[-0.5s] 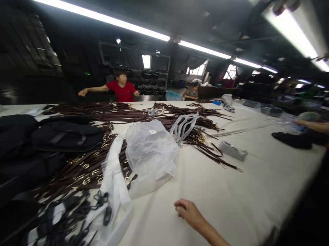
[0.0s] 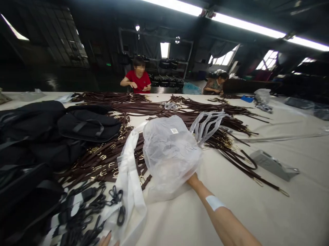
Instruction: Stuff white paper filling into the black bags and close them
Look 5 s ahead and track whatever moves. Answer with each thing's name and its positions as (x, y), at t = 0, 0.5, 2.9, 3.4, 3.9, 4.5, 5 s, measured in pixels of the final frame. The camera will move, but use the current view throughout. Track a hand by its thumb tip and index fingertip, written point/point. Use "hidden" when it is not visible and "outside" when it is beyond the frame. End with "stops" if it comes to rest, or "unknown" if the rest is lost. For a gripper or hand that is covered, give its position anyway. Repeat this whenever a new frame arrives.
black zippered bag with handles: (88, 126) (88, 126) (91, 106) outside outside outside hidden

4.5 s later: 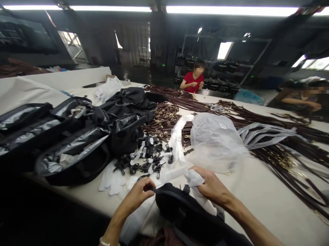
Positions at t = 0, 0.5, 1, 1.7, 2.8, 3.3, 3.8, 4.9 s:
black zippered bag with handles: (195, 219) (205, 218) (191, 209) (214, 193) (199, 187) (196, 194) (191, 190) (195, 187)
crumpled white filling paper: (199, 188) outside outside outside (224, 225) (263, 203) (246, 207) (205, 167)
left hand: (152, 192)/(155, 190) (202, 209)/(207, 205) unknown
right hand: (196, 182)/(191, 181) outside outside (245, 233)/(237, 235) (230, 226)/(228, 229) (241, 185)/(246, 191) (228, 188)/(229, 190) (208, 167)/(206, 169)

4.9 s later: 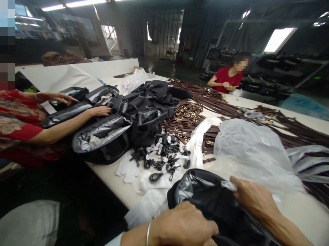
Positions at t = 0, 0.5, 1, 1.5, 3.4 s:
black zippered bag with handles: (216, 208) (216, 221) (218, 227) (217, 235) hidden
crumpled white filling paper: (231, 187) (252, 228) (255, 233) (258, 241) hidden
bundled black strap with clips: (157, 175) (160, 169) (199, 177) hidden hidden
left hand: outside/(212, 242) (163, 174)/(165, 171) (182, 176)/(186, 174) (205, 236)/(218, 210) unknown
right hand: (236, 189)/(232, 189) (239, 204)/(242, 211) (237, 206)/(240, 209) (236, 213)/(238, 212) unknown

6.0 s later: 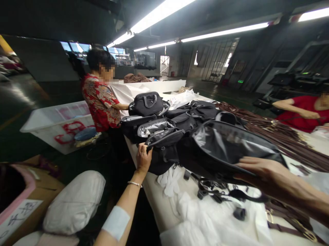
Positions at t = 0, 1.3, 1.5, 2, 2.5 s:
black zippered bag with handles: (184, 123) (184, 123) (184, 123) (186, 120) (285, 118)
left hand: (151, 147)/(149, 149) (210, 134)/(206, 132) (199, 135)/(194, 134) (204, 113)/(201, 113) (327, 72)/(328, 79)

